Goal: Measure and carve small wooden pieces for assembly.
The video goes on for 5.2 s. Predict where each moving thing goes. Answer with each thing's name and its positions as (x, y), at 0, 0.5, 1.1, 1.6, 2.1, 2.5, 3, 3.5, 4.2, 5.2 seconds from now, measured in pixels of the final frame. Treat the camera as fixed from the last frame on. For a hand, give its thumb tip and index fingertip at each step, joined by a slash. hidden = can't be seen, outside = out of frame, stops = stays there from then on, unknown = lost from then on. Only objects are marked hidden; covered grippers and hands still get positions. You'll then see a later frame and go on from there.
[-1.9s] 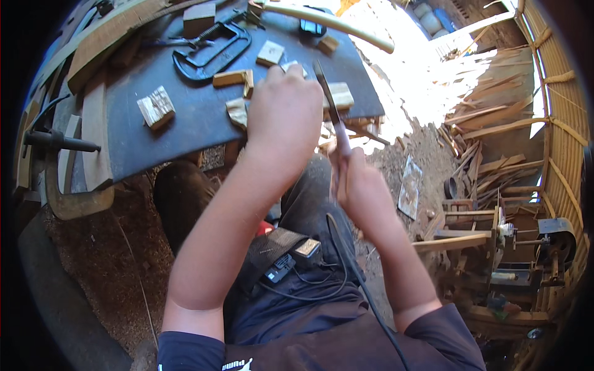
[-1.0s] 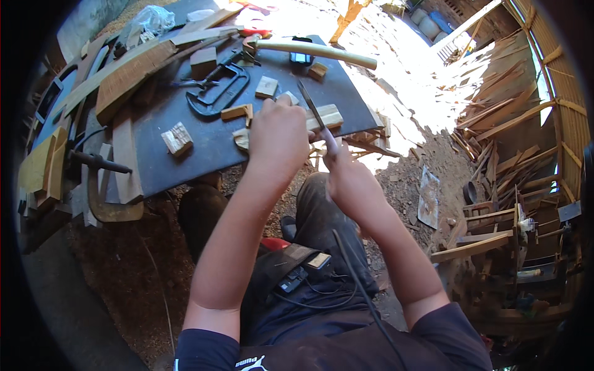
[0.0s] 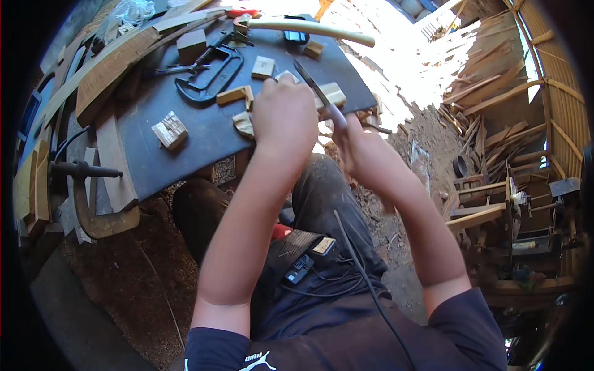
hacksaw blade with cloth-wrapped grip: (329, 106) (326, 88) (330, 95) (337, 137) (335, 116) (389, 174) (360, 181) (363, 183) (357, 159) (305, 110)
long pale wooden block: (319, 98) (329, 95) (326, 97) (313, 102) (306, 85) (299, 92) (286, 94) (292, 116) (280, 96) (287, 98)
left hand: (304, 106)/(300, 105) (313, 104)/(307, 100) (312, 108)/(307, 101) (305, 108)/(296, 95) (300, 93)/(287, 86) (305, 106)/(287, 88) (301, 121)/(278, 82) (290, 134)/(296, 100) (291, 113)/(278, 83) (290, 111)/(280, 89)
right hand: (339, 141)/(348, 133) (341, 129)/(338, 94) (340, 131)/(347, 122) (346, 176)/(349, 159) (346, 156)/(350, 144) (393, 206)/(394, 201) (367, 212)/(368, 205) (369, 213)/(369, 204) (366, 192)/(365, 185) (314, 155)/(316, 108)

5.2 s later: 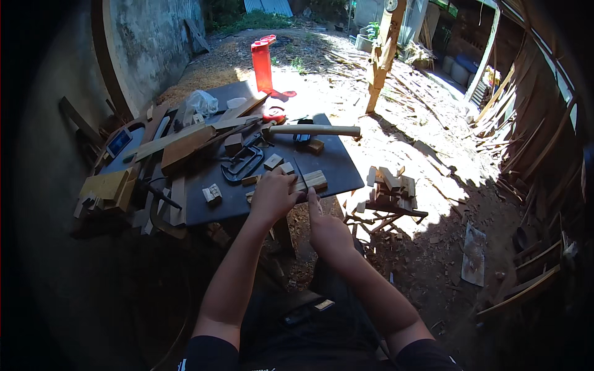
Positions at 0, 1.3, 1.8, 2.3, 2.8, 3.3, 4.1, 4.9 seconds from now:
hacksaw blade with cloth-wrapped grip: (309, 193) (309, 205) (314, 205) (304, 189) (300, 184) (293, 190) (306, 192) (298, 192)
right hand: (316, 228)/(318, 192) (315, 236)/(318, 201) (316, 230)/(313, 213) (310, 221)/(313, 188) (305, 204)/(305, 179) (306, 224)/(307, 196) (313, 233)/(315, 193) (301, 232)/(307, 203)

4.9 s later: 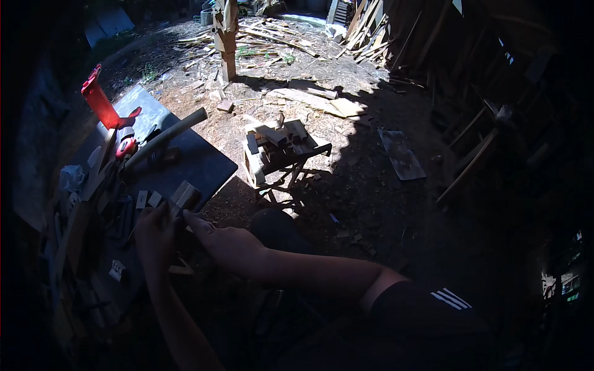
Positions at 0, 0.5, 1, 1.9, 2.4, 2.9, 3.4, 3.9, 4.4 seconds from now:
hacksaw blade with cloth-wrapped grip: (182, 213) (188, 210) (185, 192) (193, 197) (220, 205) (215, 190) (180, 188) (196, 201) (203, 200)
long pale wooden block: (176, 203) (180, 199) (183, 196) (180, 205) (197, 190) (200, 183) (187, 196) (182, 205) (186, 201)
left hand: (176, 218)/(165, 202) (178, 217)/(167, 198) (188, 209)/(178, 195) (184, 210)/(173, 196) (197, 202)/(188, 198) (200, 197)/(193, 192) (185, 208)/(184, 204) (181, 207)/(175, 196) (184, 206)/(175, 193)
right hand: (210, 250)/(197, 218) (215, 245)/(206, 220) (218, 223)/(189, 185) (230, 225)/(196, 191) (254, 232)/(217, 198) (245, 207)/(210, 180) (213, 202)/(182, 183) (236, 227)/(199, 195) (237, 223)/(205, 191)

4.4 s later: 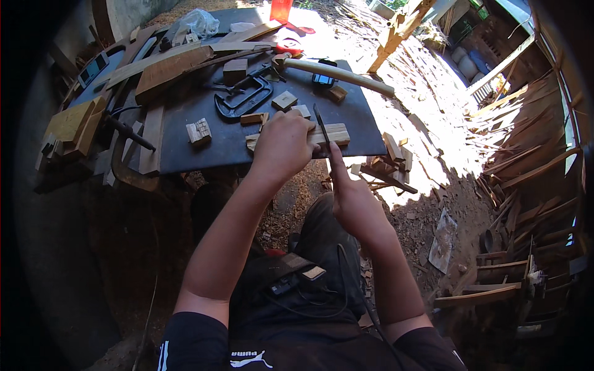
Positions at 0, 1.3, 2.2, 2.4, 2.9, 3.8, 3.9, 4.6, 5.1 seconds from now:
hacksaw blade with cloth-wrapped grip: (329, 149) (325, 134) (332, 164) (326, 130) (328, 138) (336, 160) (345, 167) (336, 173) (333, 146)
long pale wooden block: (314, 136) (310, 137) (312, 137) (314, 135) (316, 135) (318, 138) (327, 136) (315, 137) (320, 135)
right hand: (341, 191)/(338, 144) (337, 176)/(333, 130) (344, 199)/(343, 151) (339, 177)/(338, 129) (331, 169)/(342, 166) (340, 193)/(346, 181) (345, 199)/(350, 183) (343, 211)/(345, 187) (343, 187)/(344, 157)

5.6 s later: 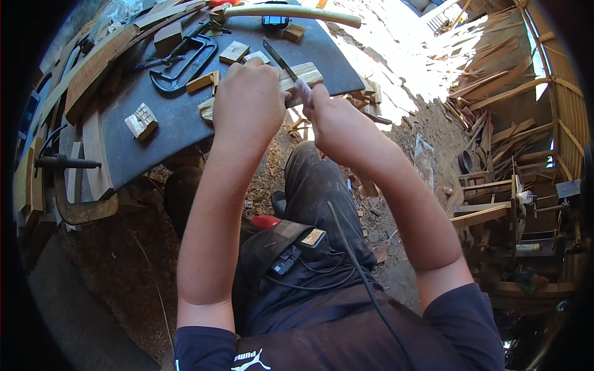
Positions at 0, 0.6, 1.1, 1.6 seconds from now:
hacksaw blade with cloth-wrapped grip: (297, 81) (314, 91) (298, 85) (335, 123)
long pale wooden block: (283, 81) (301, 80) (285, 81) (305, 78)
right hand: (311, 115)/(317, 107) (324, 124)/(332, 114) (315, 125)/(315, 110) (339, 154)/(333, 115)

